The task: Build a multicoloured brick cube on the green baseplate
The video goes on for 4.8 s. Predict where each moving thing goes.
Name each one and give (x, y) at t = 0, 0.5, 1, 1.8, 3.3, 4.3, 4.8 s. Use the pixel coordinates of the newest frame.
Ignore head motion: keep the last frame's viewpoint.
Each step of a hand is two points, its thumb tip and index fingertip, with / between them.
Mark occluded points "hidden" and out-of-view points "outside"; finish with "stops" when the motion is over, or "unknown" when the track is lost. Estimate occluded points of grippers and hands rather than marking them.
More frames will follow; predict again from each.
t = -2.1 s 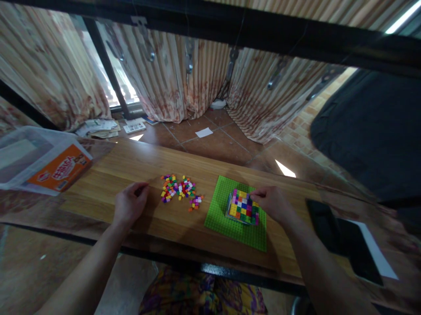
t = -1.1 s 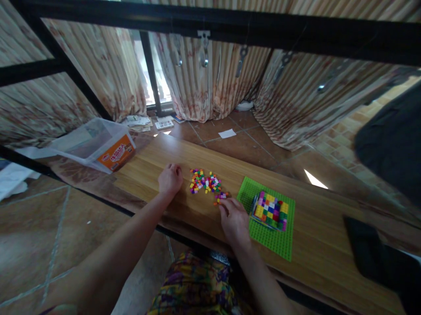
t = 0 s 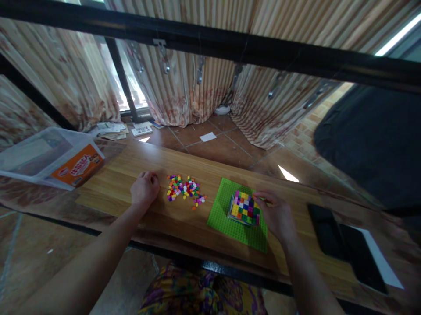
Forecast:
small orange brick: (193, 208) (193, 208) (193, 208) (193, 208) (249, 208) (253, 200) (251, 199)
right hand: (256, 196)/(253, 197) (255, 196)/(250, 198) (254, 198)/(246, 180) (255, 198)/(252, 182) (251, 209)/(249, 210) (251, 200)/(255, 199) (248, 200)/(252, 201)

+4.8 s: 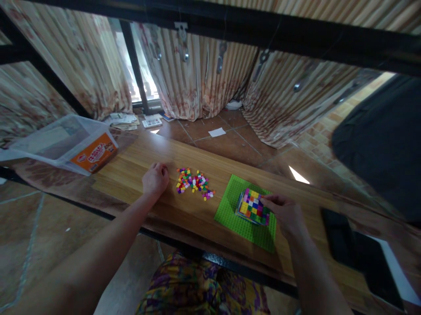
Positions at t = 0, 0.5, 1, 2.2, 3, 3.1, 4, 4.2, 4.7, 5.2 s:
small yellow brick: hidden hidden hidden (272, 200) (269, 198) (269, 199) (270, 197) (269, 198) (263, 198) hidden
right hand: (258, 199)/(262, 199) (297, 201)/(298, 204) (215, 207)/(209, 206) (273, 200)/(271, 202) (269, 199)/(266, 204) (269, 199)/(266, 204) (269, 197)/(269, 197) (268, 196)/(266, 196) (264, 197)/(263, 197) (249, 216)/(268, 200)

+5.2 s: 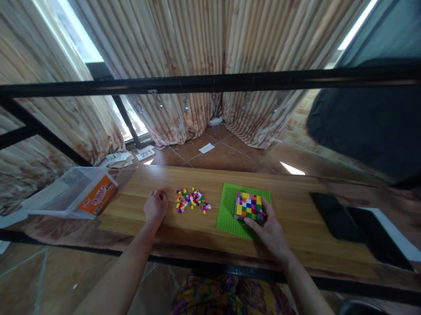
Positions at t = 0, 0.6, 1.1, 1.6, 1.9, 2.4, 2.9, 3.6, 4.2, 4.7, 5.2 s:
green baseplate with multicoloured brick cube: (245, 210) (243, 212) (245, 213) (236, 216) stops
small pink brick: hidden hidden hidden hidden (208, 209) (211, 209) (209, 208) (251, 202) (244, 199) stops
right hand: (247, 218)/(261, 199) (245, 218)/(257, 198) (245, 221)/(260, 201) (249, 225)/(265, 205) (213, 214)/(210, 208) (212, 210)/(208, 209) (209, 208)/(208, 209) (251, 202)/(249, 203) (247, 200)/(245, 202) (247, 200)/(246, 199) (245, 195)/(249, 191)

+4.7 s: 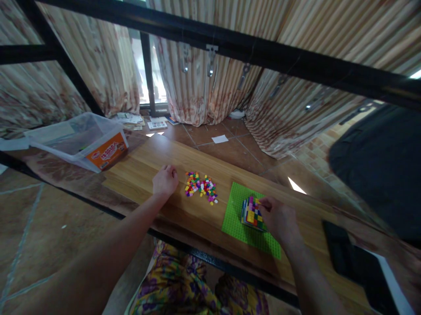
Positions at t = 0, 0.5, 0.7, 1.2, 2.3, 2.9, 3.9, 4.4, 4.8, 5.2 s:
small magenta brick: hidden hidden hidden hidden hidden hidden (217, 195) (224, 199) (265, 212) (261, 207)
right hand: (260, 205)/(258, 204) (259, 199)/(262, 197) (258, 200)/(259, 199) (271, 198)/(269, 195) (220, 203)/(214, 203) (219, 201)/(214, 202) (220, 196)/(216, 198) (226, 201)/(221, 199) (269, 213)/(264, 210) (264, 207)/(258, 207)

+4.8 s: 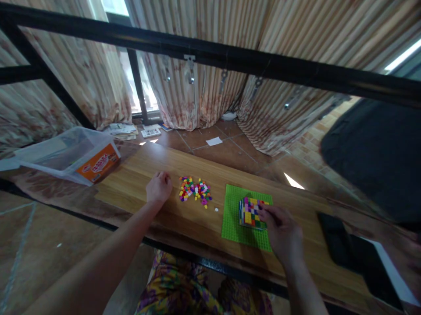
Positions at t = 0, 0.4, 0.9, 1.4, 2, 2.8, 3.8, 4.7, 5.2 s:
small purple brick: hidden hidden hidden hidden hidden (204, 204) (204, 202) (255, 205) (256, 205)
right hand: (262, 211)/(258, 208) (258, 206)/(253, 206) (257, 204)/(251, 205) (258, 204)/(255, 204) (256, 203)/(256, 201) (227, 212)/(223, 210) (207, 204)/(202, 206) (258, 205)/(255, 206) (257, 205)/(255, 208)

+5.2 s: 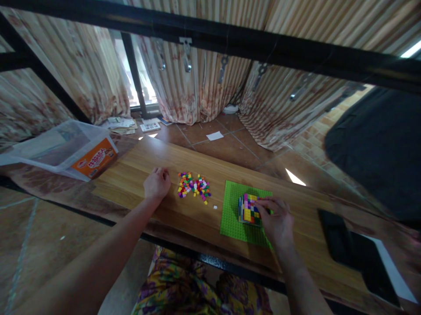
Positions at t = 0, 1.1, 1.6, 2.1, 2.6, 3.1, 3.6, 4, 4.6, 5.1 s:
small purple brick: (204, 199) (202, 199) (207, 199) (259, 206) (253, 203) (251, 206) stops
right hand: (257, 202)/(254, 205) (203, 202)/(204, 201) (210, 201)/(205, 199) (260, 207)/(258, 205) (253, 202)/(254, 201) (253, 207)/(250, 205) (254, 204)/(251, 205) (258, 208)/(251, 205) (256, 207)/(251, 205) (254, 208)/(253, 207)

